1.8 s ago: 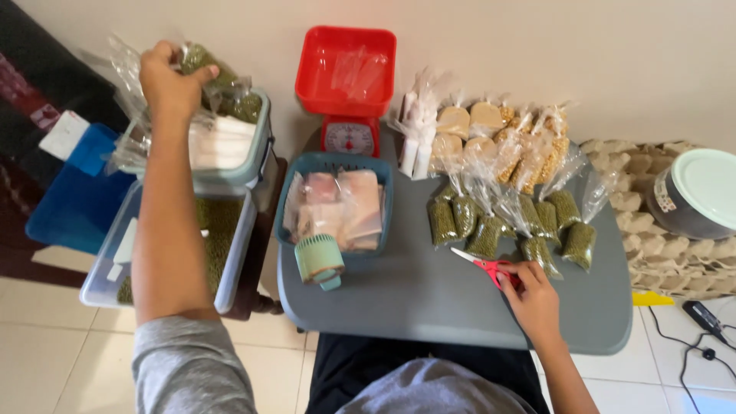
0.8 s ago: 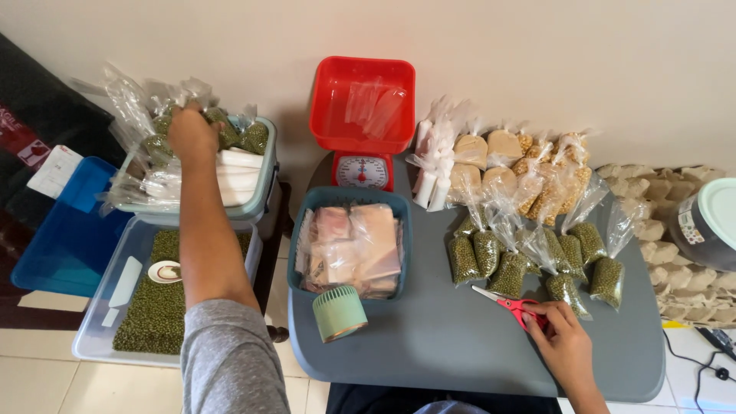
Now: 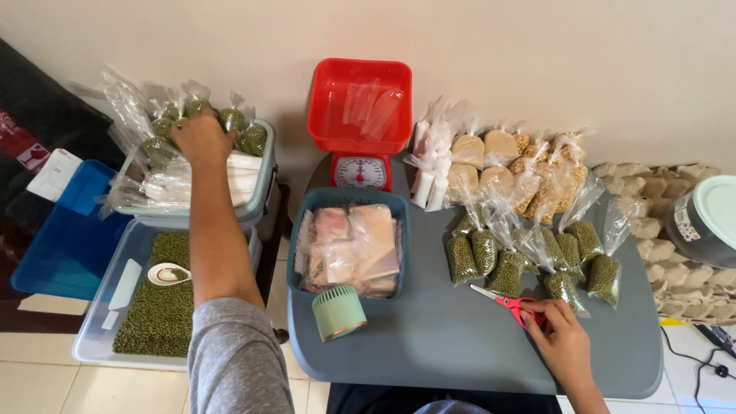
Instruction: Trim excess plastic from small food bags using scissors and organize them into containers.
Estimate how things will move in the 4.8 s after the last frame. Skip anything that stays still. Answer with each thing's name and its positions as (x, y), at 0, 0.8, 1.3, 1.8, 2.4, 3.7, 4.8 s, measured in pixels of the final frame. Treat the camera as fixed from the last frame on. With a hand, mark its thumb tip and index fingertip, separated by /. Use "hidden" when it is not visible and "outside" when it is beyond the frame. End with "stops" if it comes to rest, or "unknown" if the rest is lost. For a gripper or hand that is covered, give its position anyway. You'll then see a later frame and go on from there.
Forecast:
small bag of green mung beans: (200, 113) (198, 111) (200, 112) (200, 112) (200, 112) (193, 118) (210, 129)
left hand: (241, 133)/(211, 124) (234, 121)/(202, 121) (247, 133)/(222, 139) (248, 139)/(221, 139) (251, 140)/(223, 144) (185, 117)/(172, 101) (175, 103)/(172, 108)

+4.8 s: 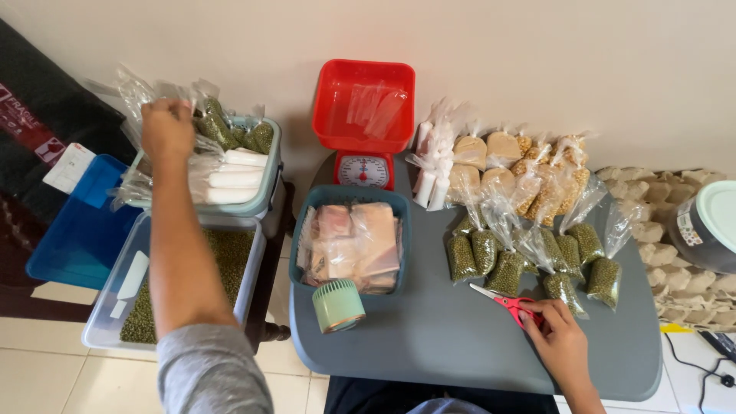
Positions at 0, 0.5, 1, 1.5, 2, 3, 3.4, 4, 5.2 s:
small bag of green mung beans: (461, 258) (461, 258) (467, 254) (459, 256) (472, 298) (477, 324) (478, 325) (482, 331) (465, 297)
left hand: (184, 102)/(182, 106) (255, 200)/(274, 170) (485, 266)/(473, 243) (475, 264)/(459, 238) (486, 313)/(482, 279) (495, 334)/(496, 314) (500, 337)/(494, 318) (503, 342)/(502, 323) (486, 315)/(455, 272)
right hand: (525, 316)/(522, 309) (525, 318)/(523, 306) (523, 314)/(524, 305) (526, 313)/(526, 305) (526, 313)/(526, 307) (491, 276)/(477, 282) (488, 266)/(475, 275) (498, 256)/(482, 252) (467, 323)/(476, 287)

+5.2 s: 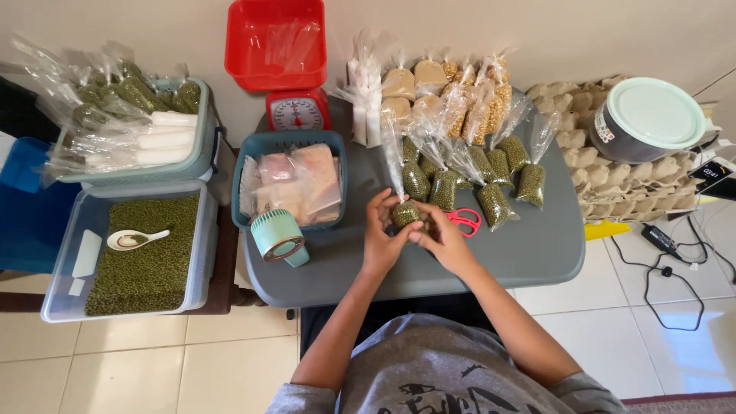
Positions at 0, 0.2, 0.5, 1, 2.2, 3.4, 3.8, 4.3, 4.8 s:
small bag of green mung beans: (407, 216) (411, 220) (407, 223) (424, 212) (418, 221) (409, 226) (413, 232) (417, 234) (421, 234)
left hand: (419, 223)/(388, 189) (413, 217)/(390, 186) (412, 215)/(409, 199) (416, 217)/(404, 199) (430, 217)/(428, 199) (407, 200)/(419, 200) (417, 208)/(423, 209) (422, 211)/(425, 210) (426, 210)/(433, 209)
right hand: (407, 235)/(412, 203) (412, 236)/(414, 208) (408, 241)/(412, 216) (420, 224)/(438, 205) (413, 235)/(420, 226) (417, 227)/(422, 212) (426, 208)/(430, 193) (415, 163)/(403, 169) (423, 137)/(414, 158)

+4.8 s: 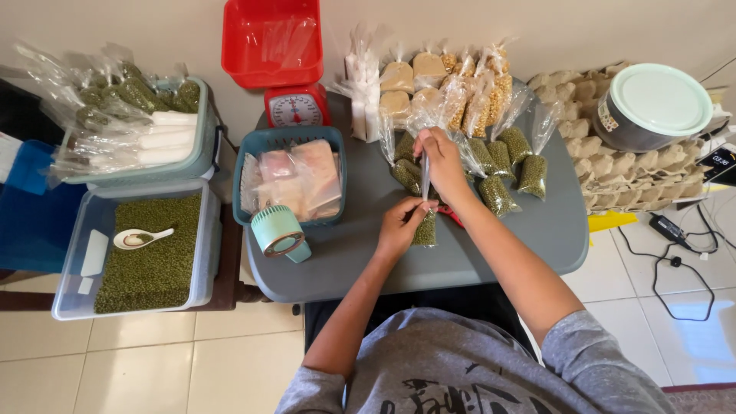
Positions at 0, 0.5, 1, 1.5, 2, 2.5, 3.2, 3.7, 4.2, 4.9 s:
red-handled scissors: (447, 212) (447, 212) (452, 215) (478, 225) (474, 200) (444, 193) (457, 202) (453, 223) stops
clear plastic offcut: hidden hidden hidden hidden hidden hidden (404, 157) (363, 91) (276, 6) (301, 46)
left hand: (428, 204)/(435, 202) (422, 201)/(429, 192) (416, 200)/(405, 197) (411, 198)/(420, 185) (406, 201)/(418, 176) (412, 201)/(423, 174) (401, 187)/(409, 165) (367, 118)/(369, 102) (304, 34)/(298, 27) (469, 167)/(446, 141)
right hand: (425, 130)/(416, 152) (437, 160)/(445, 155) (466, 223)/(469, 215) (494, 235)/(497, 225) (484, 213)/(487, 197) (460, 199)/(457, 189) (473, 211)/(470, 206) (464, 231)/(463, 221) (466, 220)/(463, 215) (461, 226)/(462, 215)

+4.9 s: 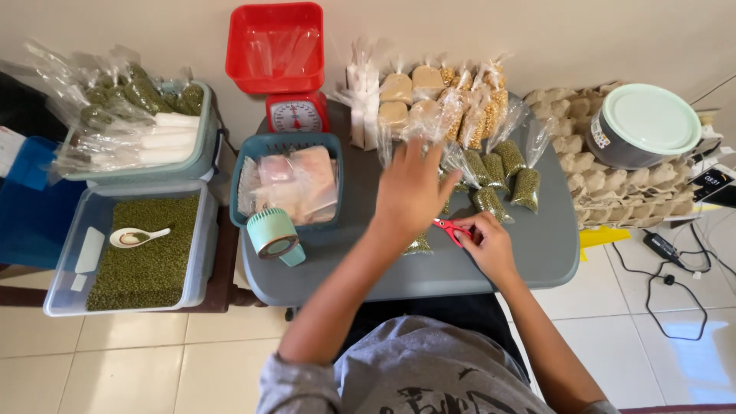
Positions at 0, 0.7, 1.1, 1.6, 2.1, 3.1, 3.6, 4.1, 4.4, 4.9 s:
small bag of green mung beans: (416, 241) (414, 226) (413, 223) (404, 210) (400, 210) (403, 199) (397, 203) stops
left hand: (461, 175)/(440, 148) (427, 238)/(405, 210) (431, 235)/(410, 209) (402, 197)/(397, 187) (401, 200)/(397, 192) (402, 199)/(385, 187) (394, 197)/(392, 183) (398, 194)/(410, 186) (390, 193)/(401, 189) (404, 198)/(401, 191)
right hand: (453, 233)/(455, 222) (450, 229)/(450, 222) (440, 234)/(445, 216) (400, 223)/(411, 192) (401, 222)/(407, 197) (407, 220)/(418, 188) (408, 218)/(420, 196) (401, 224)/(401, 209) stops

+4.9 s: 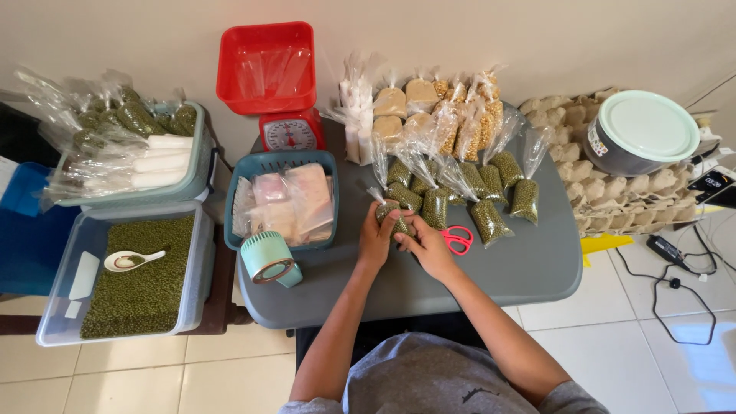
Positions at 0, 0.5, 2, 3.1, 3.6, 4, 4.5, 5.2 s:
small bag of green mung beans: (393, 219) (399, 219) (136, 74) (149, 89) (155, 96) stops
small bag of green mung beans: (405, 197) (405, 197) (405, 197) (405, 197) (405, 197) (405, 197) (407, 198) (409, 213)
left hand: (399, 209)/(397, 202) (403, 209)/(399, 201) (142, 73)/(125, 55) (161, 93)/(119, 74) (127, 20)/(93, 1) (393, 203)/(382, 169) (421, 200)/(391, 191) (421, 223)/(405, 198)
right hand: (396, 235)/(395, 225) (399, 233)/(397, 223) (401, 232)/(398, 215) (405, 232)/(402, 217) (400, 238)/(397, 224) (408, 237)/(403, 228) (425, 224)/(424, 215) (418, 224)/(424, 204)

